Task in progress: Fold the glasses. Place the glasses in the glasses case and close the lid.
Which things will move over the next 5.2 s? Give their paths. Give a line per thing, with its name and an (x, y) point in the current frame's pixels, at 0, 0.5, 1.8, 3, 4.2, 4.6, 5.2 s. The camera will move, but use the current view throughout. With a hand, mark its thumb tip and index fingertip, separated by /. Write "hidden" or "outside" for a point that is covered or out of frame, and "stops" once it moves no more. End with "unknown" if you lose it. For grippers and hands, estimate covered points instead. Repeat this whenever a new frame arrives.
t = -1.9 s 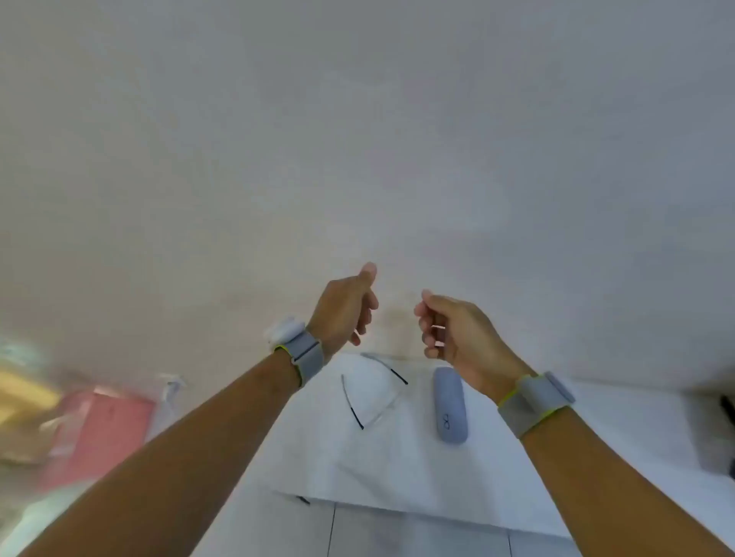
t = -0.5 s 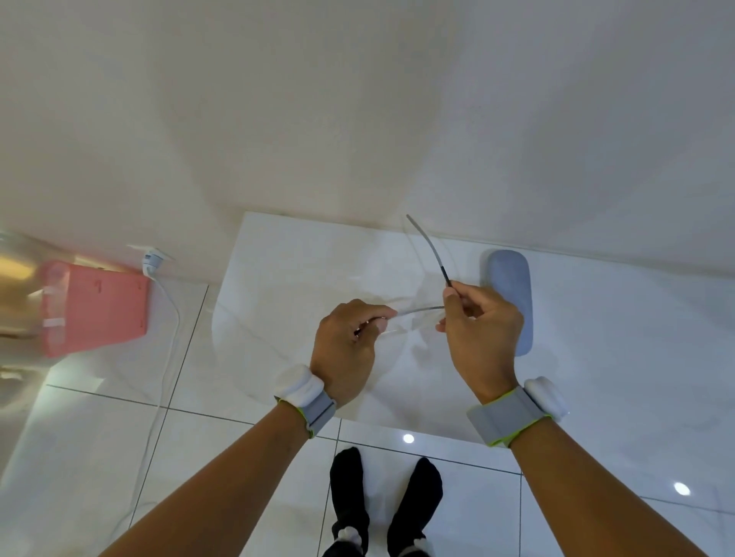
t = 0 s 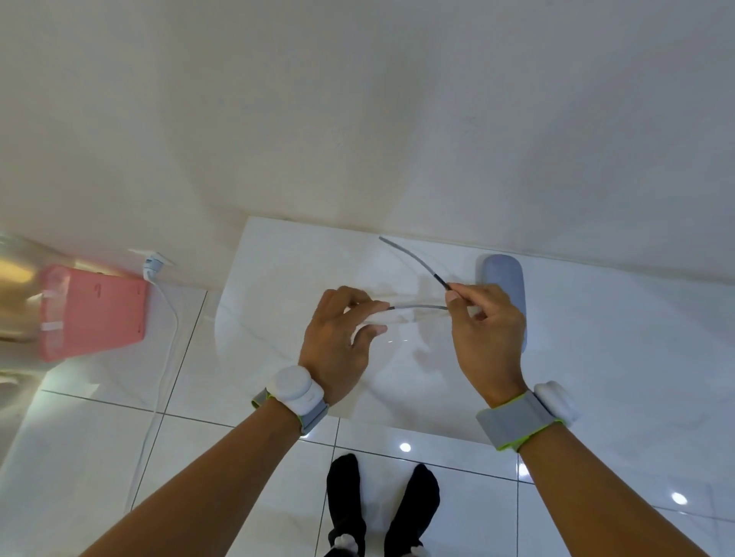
clear-framed glasses: (410, 322) (411, 306) (405, 374) (400, 371) (400, 371) (393, 371) (404, 338)
blue-grey glasses case: (505, 292) (505, 292) (505, 292) (407, 312) (415, 306) stops
left hand: (380, 323)/(383, 303) (379, 307)/(386, 290) (374, 357)/(374, 338) (386, 328)/(390, 288) (391, 279)/(403, 276) stops
right hand: (454, 293)/(448, 285) (434, 316)/(435, 293) (460, 338)/(474, 325) (422, 331)/(417, 288) (433, 333)/(475, 287) (409, 375)/(409, 365) (422, 345)/(422, 341)

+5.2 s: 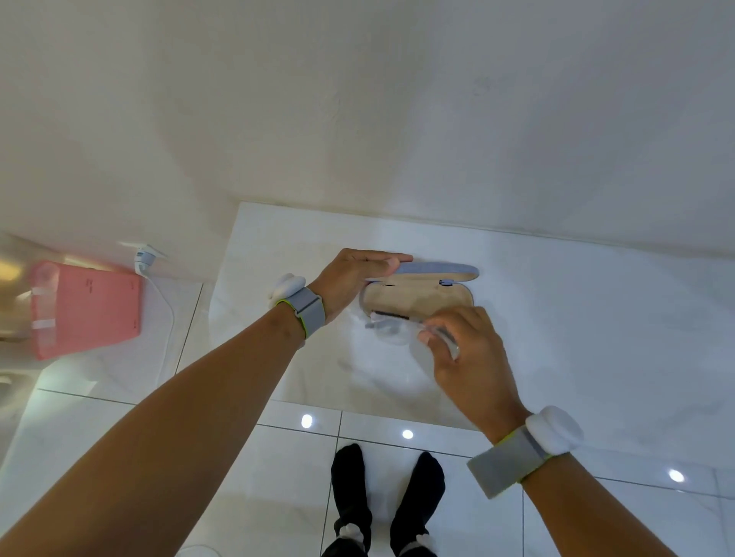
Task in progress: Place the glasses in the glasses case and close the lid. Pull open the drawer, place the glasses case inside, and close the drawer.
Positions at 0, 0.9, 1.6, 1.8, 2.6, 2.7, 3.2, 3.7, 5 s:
clear-framed glasses: (409, 326) (404, 300) (419, 313) (419, 313) hidden hidden hidden hidden hidden
blue-grey glasses case: (418, 291) (417, 289) (420, 299) (421, 301) (419, 312) stops
dark grey drawer: hidden hidden hidden hidden hidden hidden (487, 410) (500, 463) (528, 510)
left hand: (395, 261)/(408, 259) (392, 267)/(404, 263) (396, 280)/(408, 270) (393, 301)/(406, 282) (370, 384)/(380, 368) (380, 438)/(388, 438) (336, 384)/(358, 383) (336, 447)/(344, 425) outside
right hand: (429, 333)/(428, 329) (434, 304)/(424, 285) (453, 289)/(444, 275) (452, 313)/(449, 282) (477, 385)/(487, 365) (466, 434)/(468, 428) (466, 403)/(456, 405) (460, 466)/(455, 445) outside

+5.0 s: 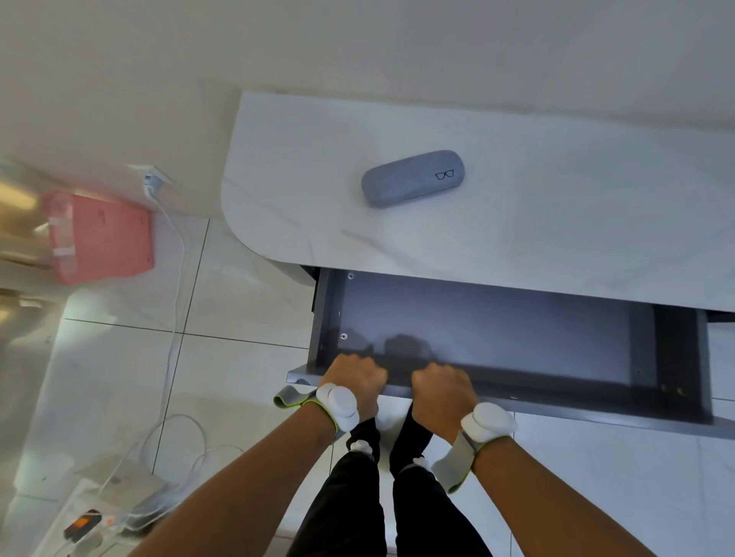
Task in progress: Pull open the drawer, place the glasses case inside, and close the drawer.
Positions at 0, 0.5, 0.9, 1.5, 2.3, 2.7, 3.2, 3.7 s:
blue-grey glasses case: (412, 178) (412, 178) (423, 175) (386, 341) (396, 322) (390, 319) hidden hidden
dark grey drawer: (511, 350) (513, 349) (513, 349) (513, 349) (513, 349) (513, 349) (509, 316) (510, 303)
left hand: (368, 393)/(369, 389) (416, 211)/(400, 158) (417, 198)/(404, 165) (374, 361)/(378, 323) (384, 337)/(392, 293) (375, 401)/(378, 377) (365, 326)/(383, 314) (380, 316)/(395, 218)
right hand: (428, 397)/(424, 395) (429, 398)/(432, 398) (427, 397)/(428, 394) (426, 394)/(424, 398) (432, 392)/(427, 392) (430, 393)/(426, 392) (429, 334)/(425, 329) (409, 319)/(430, 234)

